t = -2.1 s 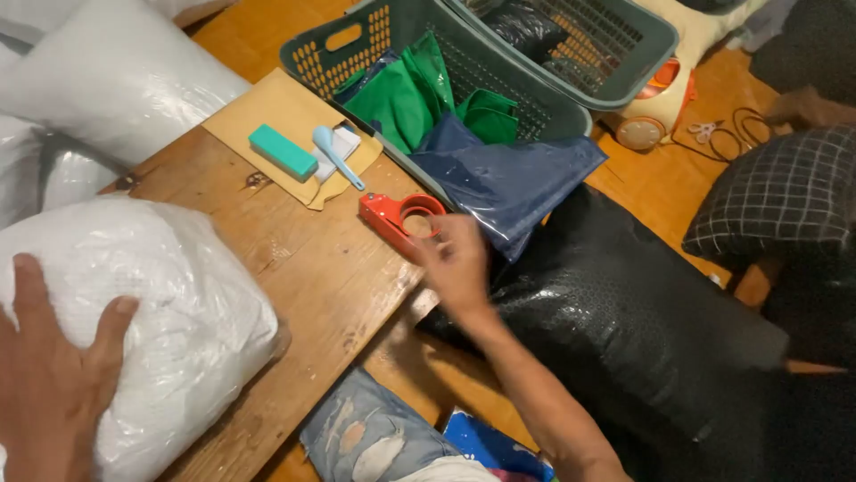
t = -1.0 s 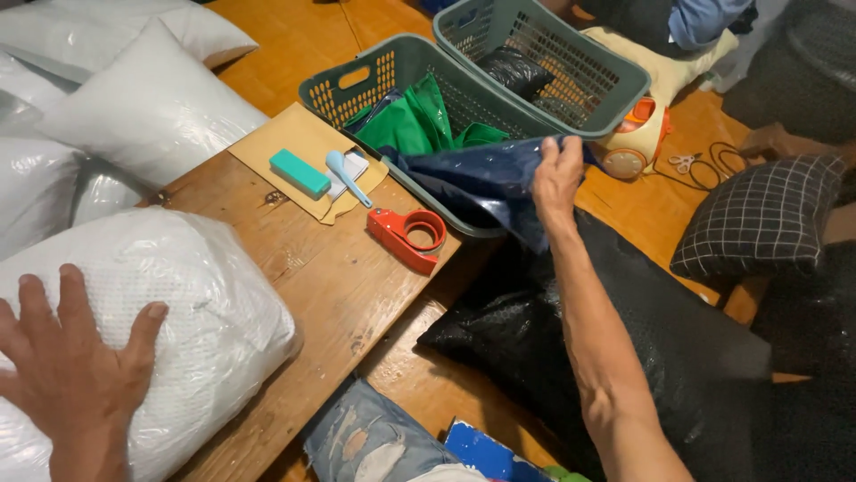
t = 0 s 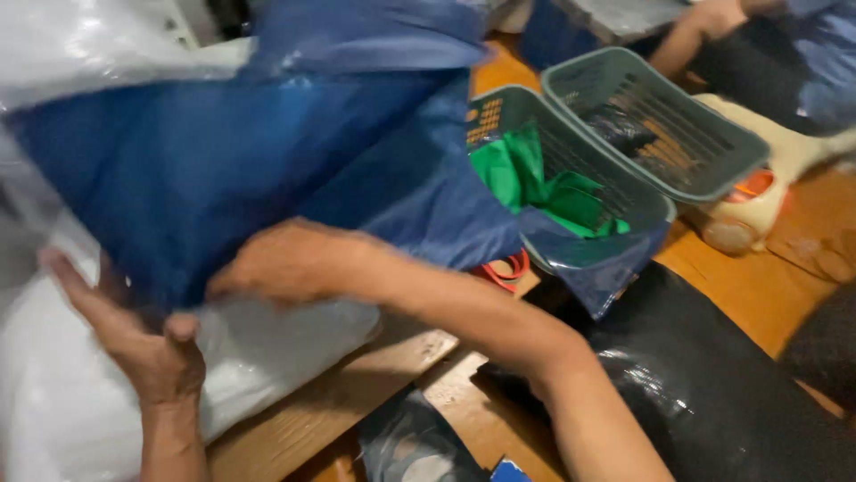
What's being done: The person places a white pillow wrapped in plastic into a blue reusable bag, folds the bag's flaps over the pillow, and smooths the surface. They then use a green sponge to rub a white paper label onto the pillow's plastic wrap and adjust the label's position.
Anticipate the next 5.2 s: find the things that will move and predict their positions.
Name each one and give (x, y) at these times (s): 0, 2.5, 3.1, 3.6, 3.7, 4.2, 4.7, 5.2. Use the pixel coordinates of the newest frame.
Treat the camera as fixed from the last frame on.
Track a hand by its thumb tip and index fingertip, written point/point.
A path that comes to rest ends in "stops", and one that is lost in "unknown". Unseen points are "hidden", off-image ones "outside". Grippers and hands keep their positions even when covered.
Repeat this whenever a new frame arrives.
navy blue zip bag with clear panel: (267, 174) (119, 382) (140, 328) (95, 355) (120, 347) (113, 354) (126, 344) (123, 342)
left hand: (182, 307)/(66, 267) outside outside outside outside (332, 331)/(294, 325) (264, 358)/(254, 360) (221, 403)/(225, 397)
right hand: (248, 297)/(234, 302) (253, 241)/(296, 174) (300, 143)/(319, 137) (362, 271)/(377, 246) (366, 278)/(384, 256) (342, 296)/(376, 272) (354, 291)/(385, 268) (266, 311)/(262, 309)

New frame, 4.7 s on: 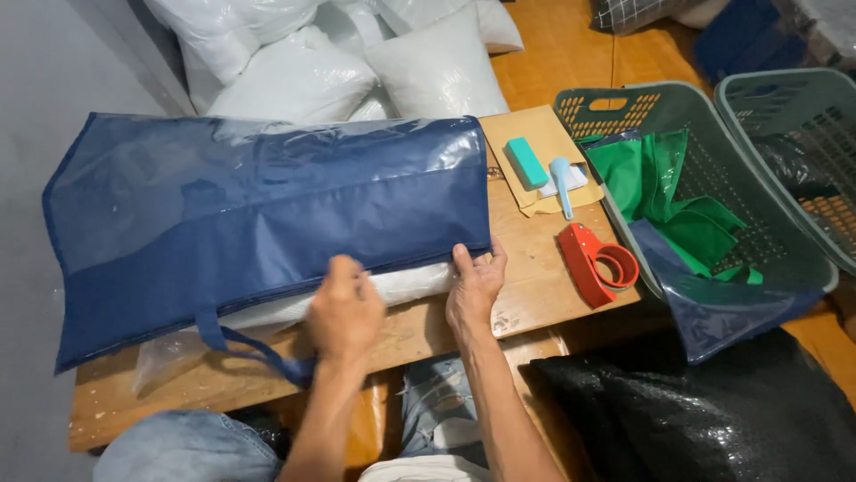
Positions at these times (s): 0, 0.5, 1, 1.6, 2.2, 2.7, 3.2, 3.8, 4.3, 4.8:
navy blue zip bag with clear panel: (267, 221) (276, 218) (277, 224) (276, 220) (280, 219) (289, 218) (286, 220) (290, 219) (292, 221) (274, 235)
left hand: (364, 276)/(357, 275) (321, 301)/(325, 297) (357, 284)/(351, 267) (351, 289)/(348, 282) (337, 292)/(333, 290) (244, 330)/(219, 337) (243, 348)/(223, 341) (250, 327)/(233, 323) (150, 367)/(121, 362) (123, 332)/(107, 314)
right hand: (457, 245)/(491, 234) (389, 234)/(386, 230) (365, 242)/(357, 236) (366, 246)/(356, 239) (364, 273)/(353, 267) (402, 265)/(391, 272) (392, 267)/(391, 277) (388, 274)/(384, 277) (389, 279)/(386, 282) (398, 309)/(399, 303)

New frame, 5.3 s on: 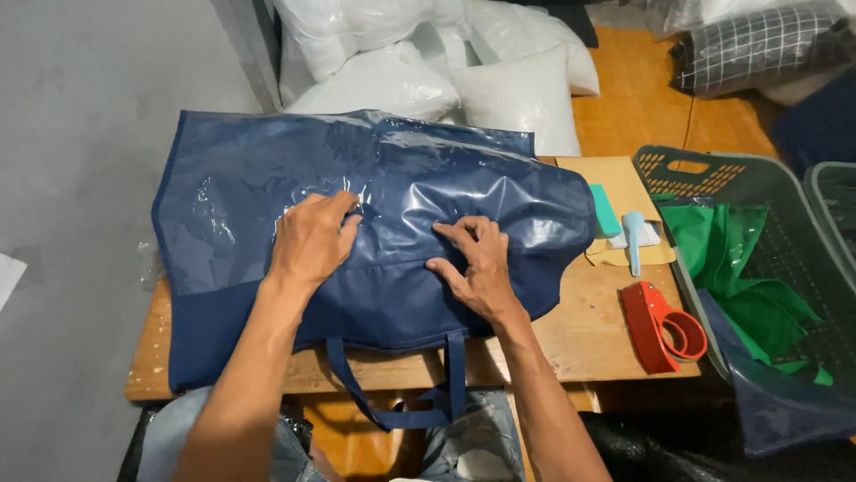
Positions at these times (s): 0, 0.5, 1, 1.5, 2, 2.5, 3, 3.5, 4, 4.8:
left hand: (352, 222)/(352, 209) (362, 223)/(358, 206) (362, 220)/(360, 216) (359, 225)/(358, 211) (356, 221)/(360, 216) (357, 220)/(357, 214) (365, 226)/(384, 182) (366, 228)/(383, 178) (365, 229)/(382, 182) (367, 230)/(381, 185)

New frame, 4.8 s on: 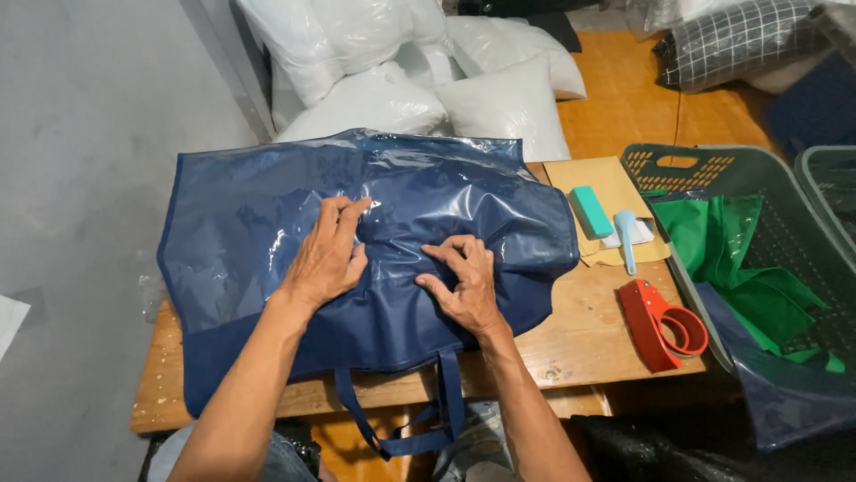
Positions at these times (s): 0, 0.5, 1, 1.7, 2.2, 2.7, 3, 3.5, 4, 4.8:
left hand: (357, 247)/(368, 202) (357, 251)/(366, 205) (359, 248)/(369, 202) (359, 248)/(372, 203) (360, 248)/(374, 204) (360, 249)/(383, 207) (359, 249)/(381, 208) (360, 251)/(375, 215) (349, 234)/(357, 216) (348, 229)/(358, 229)
right hand: (415, 277)/(424, 250) (414, 280)/(424, 252) (415, 277)/(424, 249) (415, 275)/(424, 248) (415, 276)/(424, 248) (415, 276)/(424, 249) (415, 277)/(426, 250) (413, 229)/(419, 213) (403, 215)/(406, 190) (403, 216)/(407, 191)

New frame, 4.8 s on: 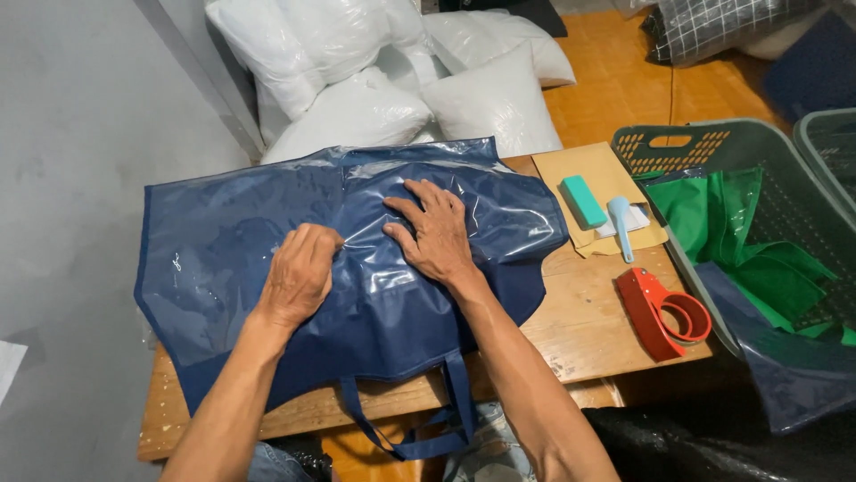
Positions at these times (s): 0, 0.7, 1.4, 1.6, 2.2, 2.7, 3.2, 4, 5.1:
navy blue zip bag with clear panel: (345, 272) (345, 273) (346, 273) (344, 271) (340, 276) (343, 276) (335, 276) (330, 279) (321, 286)
left hand: (328, 245)/(338, 244) (322, 260)/(330, 272) (311, 328)/(304, 314) (332, 384)/(306, 376) (295, 442)/(297, 430) (349, 449)/(335, 443) (372, 465)/(377, 441) (371, 448)/(377, 450) (372, 368)/(370, 366)
right hand: (383, 226)/(386, 201) (383, 227)/(387, 204) (388, 226)/(389, 204) (387, 227)/(388, 204) (385, 230)/(386, 203) (384, 230)/(385, 204) (382, 230)/(382, 205) (381, 238)/(380, 209) (388, 290)/(393, 243)

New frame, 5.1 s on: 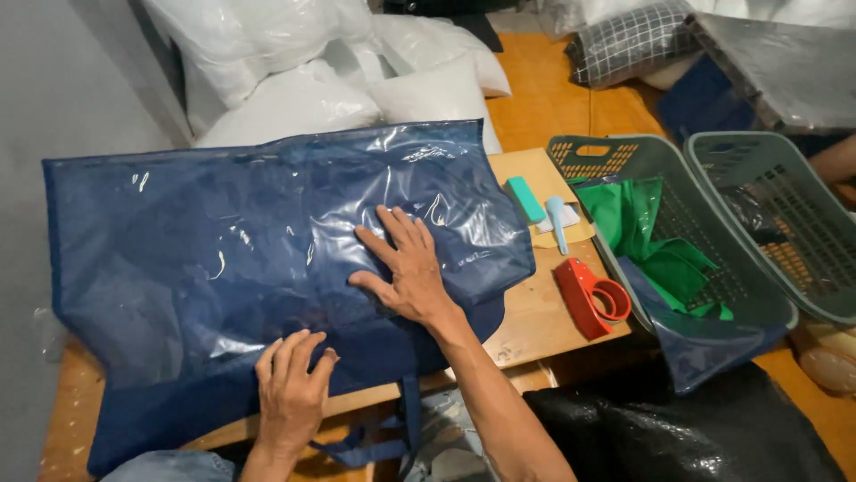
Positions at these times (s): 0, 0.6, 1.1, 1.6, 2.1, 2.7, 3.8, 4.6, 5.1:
navy blue zip bag with clear panel: (281, 274) (299, 276) (316, 269) (323, 265) (314, 258) (289, 237) (273, 205) (248, 231) (244, 244)
left hand: (334, 358)/(333, 356) (342, 352)/(334, 352) (323, 342)/(308, 361) (316, 319)/(302, 337) (349, 284)/(318, 222) (175, 203)/(171, 188) (145, 108)/(137, 103) (214, 164)/(216, 152) (272, 197)/(279, 188)
right hand: (353, 278)/(358, 229) (373, 312)/(387, 255) (398, 365)/(409, 311) (414, 306)/(425, 308) (376, 194)/(385, 190) (478, 212)/(478, 230) unknown

